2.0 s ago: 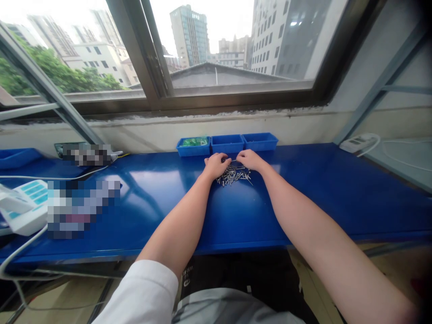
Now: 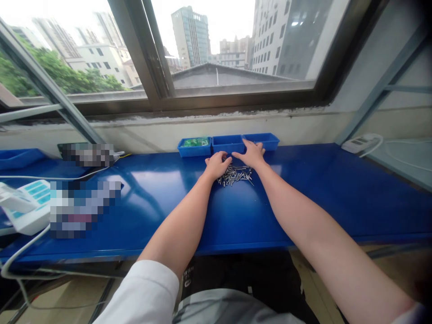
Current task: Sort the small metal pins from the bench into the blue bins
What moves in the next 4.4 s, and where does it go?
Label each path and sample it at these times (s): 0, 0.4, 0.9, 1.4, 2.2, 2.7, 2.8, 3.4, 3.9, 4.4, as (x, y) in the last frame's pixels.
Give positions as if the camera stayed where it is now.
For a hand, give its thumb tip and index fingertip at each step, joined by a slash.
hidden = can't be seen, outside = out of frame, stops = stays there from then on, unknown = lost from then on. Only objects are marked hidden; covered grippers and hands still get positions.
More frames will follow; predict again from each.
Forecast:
small metal pin: hidden hidden hidden hidden (232, 156) (250, 145) hidden hidden hidden hidden
right hand: (234, 152)/(242, 139) (233, 154)/(239, 141) (231, 169)/(234, 168) (233, 164)/(234, 166) (233, 156)/(233, 156) (248, 146)/(247, 140) (251, 147)/(253, 138) (249, 153)/(259, 138) (239, 155)/(238, 152) (232, 166)/(232, 166)

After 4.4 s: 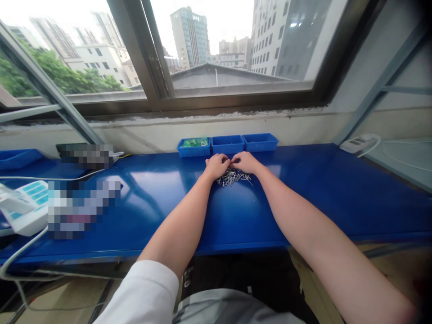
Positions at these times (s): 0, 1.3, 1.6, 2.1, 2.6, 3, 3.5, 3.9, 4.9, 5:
left hand: (229, 160)/(229, 161) (229, 155)/(225, 150) (229, 158)/(226, 155) (228, 159)/(225, 154) (228, 160)/(226, 157) (228, 161)/(228, 159) (228, 161)/(228, 160) (230, 159)/(231, 159) (228, 158)/(227, 155) (228, 159)/(227, 156)
right hand: (232, 166)/(231, 166) (240, 146)/(240, 148) (249, 150)/(255, 139) (248, 151)/(258, 136) (231, 171)/(232, 165) (230, 168)/(231, 167) (231, 167)/(232, 168) (232, 158)/(233, 163) (256, 148)/(260, 138) (255, 149)/(262, 138)

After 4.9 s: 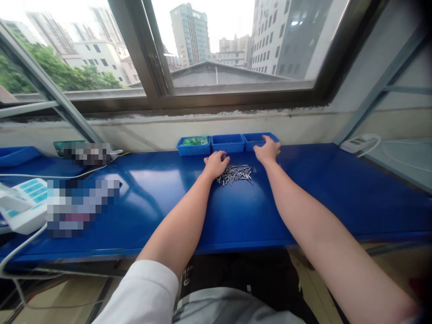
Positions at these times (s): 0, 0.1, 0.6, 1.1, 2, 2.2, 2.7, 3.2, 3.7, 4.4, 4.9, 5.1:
right hand: (256, 147)/(261, 137) (255, 148)/(262, 137) (244, 151)/(248, 140) unknown

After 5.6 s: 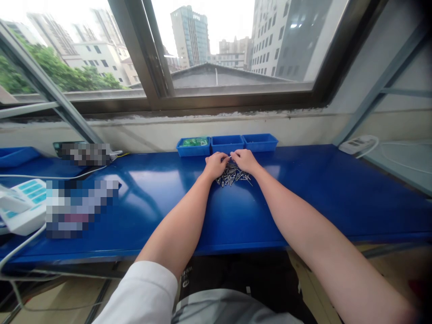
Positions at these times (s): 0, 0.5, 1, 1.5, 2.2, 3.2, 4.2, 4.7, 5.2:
right hand: (231, 153)/(233, 161) (234, 152)/(233, 152) (253, 149)/(258, 138) (248, 151)/(251, 143) (228, 165)/(227, 166) (230, 156)/(230, 158) (232, 157)/(237, 142) (230, 161)/(231, 157) (228, 165)/(229, 167)

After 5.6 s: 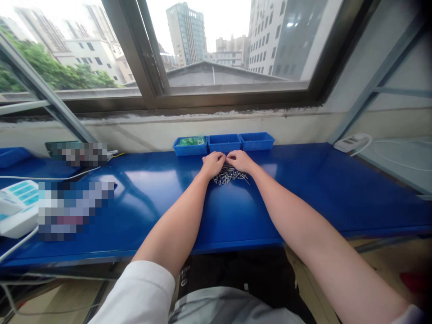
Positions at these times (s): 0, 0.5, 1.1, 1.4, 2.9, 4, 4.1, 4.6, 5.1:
small metal pin: hidden hidden hidden hidden (226, 159) (235, 145) (242, 143) hidden hidden
right hand: (227, 160)/(226, 163) (227, 154)/(229, 161) (228, 151)/(229, 151) (231, 150)/(232, 141) (228, 160)/(228, 163) (238, 144)/(238, 148) (244, 144)/(242, 144) (246, 150)/(249, 141) (244, 152)/(251, 140)

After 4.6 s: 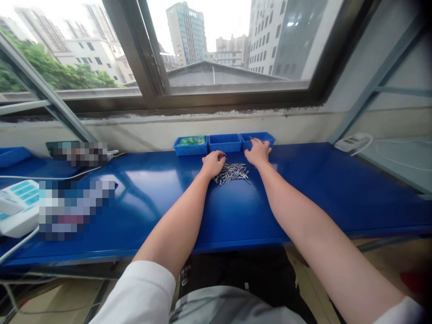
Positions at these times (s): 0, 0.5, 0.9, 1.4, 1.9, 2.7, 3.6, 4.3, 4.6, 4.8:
right hand: (247, 150)/(249, 141) (245, 152)/(252, 139) (240, 150)/(243, 143) (226, 166)/(228, 167) (228, 161)/(229, 165) (231, 149)/(232, 153) (243, 151)/(249, 138) (226, 165)/(225, 166) (228, 157)/(227, 161) (229, 152)/(229, 157)

